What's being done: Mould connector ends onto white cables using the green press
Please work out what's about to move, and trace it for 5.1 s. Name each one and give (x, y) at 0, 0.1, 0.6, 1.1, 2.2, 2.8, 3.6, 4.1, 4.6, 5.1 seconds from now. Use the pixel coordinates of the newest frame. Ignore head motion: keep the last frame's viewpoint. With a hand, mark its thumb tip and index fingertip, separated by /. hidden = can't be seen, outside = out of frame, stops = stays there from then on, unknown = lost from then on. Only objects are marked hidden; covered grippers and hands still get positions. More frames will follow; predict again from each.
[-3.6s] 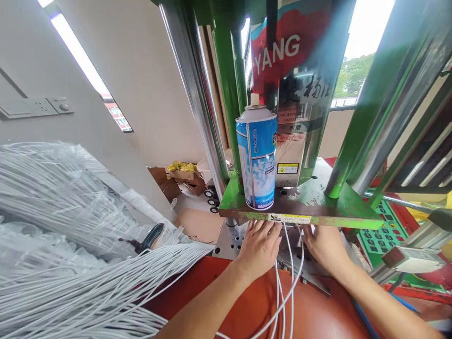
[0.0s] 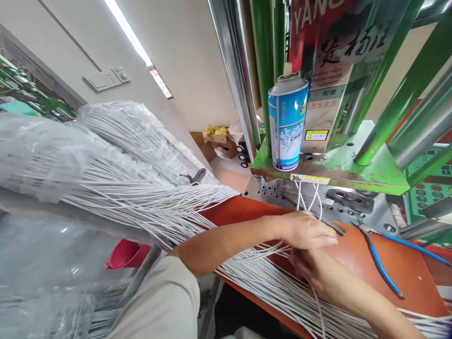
metal connector jig bar: (328, 222) (328, 222) (328, 222) (328, 222) (316, 217) (323, 229) (323, 230) (327, 228) (325, 231) (324, 233)
bunch of four white cables: (308, 200) (285, 196) stops
bunch of four white cables: hidden hidden (300, 267) outside (303, 246) (302, 251) (301, 249) (299, 246) (298, 245) (299, 250)
left hand: (334, 244)/(329, 245) (285, 230)/(279, 228) (288, 272)/(300, 237) outside (325, 229)/(319, 239) (329, 237)/(319, 246) (326, 241)/(319, 250) (320, 228)/(311, 241) (319, 227)/(311, 236) (321, 226)/(314, 235)
right hand: (294, 268)/(289, 259) (294, 282)/(295, 276) (285, 260)/(297, 272) outside (342, 236)/(328, 227) (335, 245)/(331, 247) (334, 247)/(329, 246) (337, 245)/(333, 243) (333, 246)/(330, 246) (329, 248)/(326, 245)

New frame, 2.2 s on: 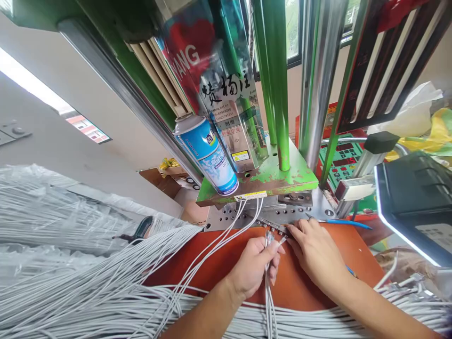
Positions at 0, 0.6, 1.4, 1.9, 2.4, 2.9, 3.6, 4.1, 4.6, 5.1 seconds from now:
metal connector jig bar: (277, 227) (285, 238) (284, 239) (287, 235) (286, 240) (286, 243) (287, 243) (282, 238) (279, 236) (283, 235)
left hand: (280, 241)/(282, 251) (287, 247)/(285, 258) (288, 250)/(287, 262) (279, 240)/(276, 257) (279, 238)/(276, 250) (279, 237)/(277, 249) (280, 238)/(277, 254) (268, 233)/(273, 252) (285, 247)/(285, 271) (268, 235)/(270, 248)
right hand: (300, 237)/(289, 233) (297, 251)/(296, 253) (297, 253)/(294, 253) (298, 250)/(295, 249) (295, 254)/(294, 253) (291, 258)/(289, 255) (293, 256)/(289, 252) (292, 250)/(283, 236) (297, 248)/(289, 247) (296, 249)/(294, 245)

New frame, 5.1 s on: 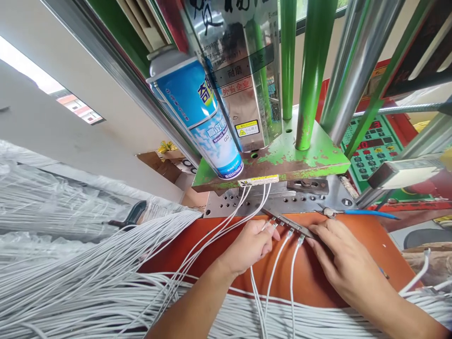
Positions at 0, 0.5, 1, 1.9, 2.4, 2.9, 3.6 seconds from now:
metal connector jig bar: (291, 224) (291, 230) (292, 226) (291, 230) (290, 239) stops
bunch of four white cables: (244, 207) (244, 207) (244, 207) (244, 207) (241, 196) (252, 188) (255, 221)
bunch of four white cables: (272, 262) (268, 267) (275, 263) (273, 270) (280, 270) stops
left hand: (276, 226)/(278, 239) (280, 228)/(278, 243) (264, 219)/(264, 235) (276, 229)/(275, 238) (260, 213)/(250, 218) (271, 192)/(258, 187) (265, 192)/(276, 203)
right hand: (309, 242)/(306, 237) (307, 250)/(304, 247) (310, 243)/(307, 238) (312, 256)/(306, 245) (299, 227)/(293, 211) unknown

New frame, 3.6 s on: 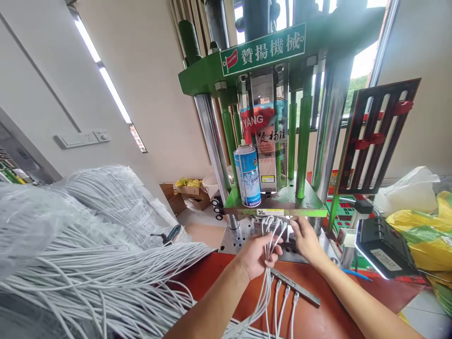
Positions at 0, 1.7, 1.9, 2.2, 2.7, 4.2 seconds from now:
metal connector jig bar: (295, 286) (295, 286) (295, 286) (295, 286) (284, 278) hidden
bunch of four white cables: (270, 245) (315, 314) (323, 325) outside hidden hidden
bunch of four white cables: (281, 311) (281, 311) (281, 311) (281, 311) (281, 313) (276, 248)
left hand: (275, 232)/(281, 242) (275, 301)/(292, 296) (279, 308)/(294, 303) (283, 327)/(296, 319) (285, 337)/(281, 285) (269, 231)/(273, 223)

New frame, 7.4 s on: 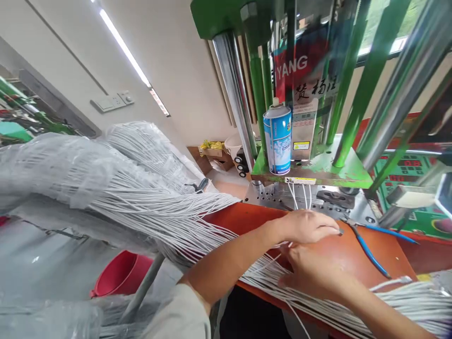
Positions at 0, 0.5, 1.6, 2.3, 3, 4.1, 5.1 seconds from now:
metal connector jig bar: (317, 217) (317, 217) (317, 217) (310, 218) (310, 224) (306, 220) (307, 220)
bunch of four white cables: (301, 198) (269, 190) (281, 191) stops
bunch of four white cables: hidden hidden (310, 276) (296, 230) (295, 235) stops
left hand: (335, 232)/(338, 236) (242, 208)/(240, 210) (330, 284)/(327, 294) (314, 223)/(307, 233) (314, 224)/(309, 237) (305, 223)/(301, 231) (294, 209)/(289, 219)
right hand: (286, 275)/(287, 266) (297, 268)/(296, 270) unknown

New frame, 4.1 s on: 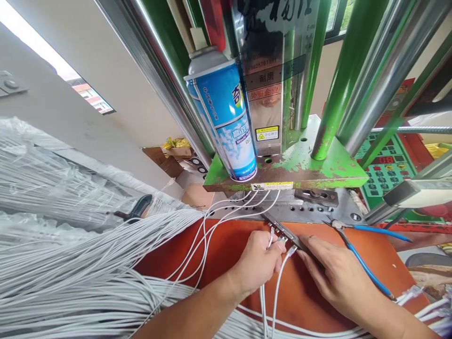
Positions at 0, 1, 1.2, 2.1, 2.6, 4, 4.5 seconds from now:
metal connector jig bar: (288, 235) (289, 234) (290, 233) (288, 239) (280, 237) (293, 245) (293, 245)
bunch of four white cables: (249, 203) (249, 203) (249, 203) (249, 203) (249, 203) (258, 203) (266, 200)
bunch of four white cables: (271, 269) (273, 270) (273, 271) (271, 274) (271, 258) (270, 275) (270, 275)
left hand: (287, 242)/(283, 254) (272, 224)/(266, 239) unknown
right hand: (302, 255)/(297, 250) (308, 253)/(302, 244) (309, 252)/(303, 242) (303, 257)/(297, 253) (302, 259)/(295, 256) (367, 218)/(356, 229) (288, 168)/(288, 169)

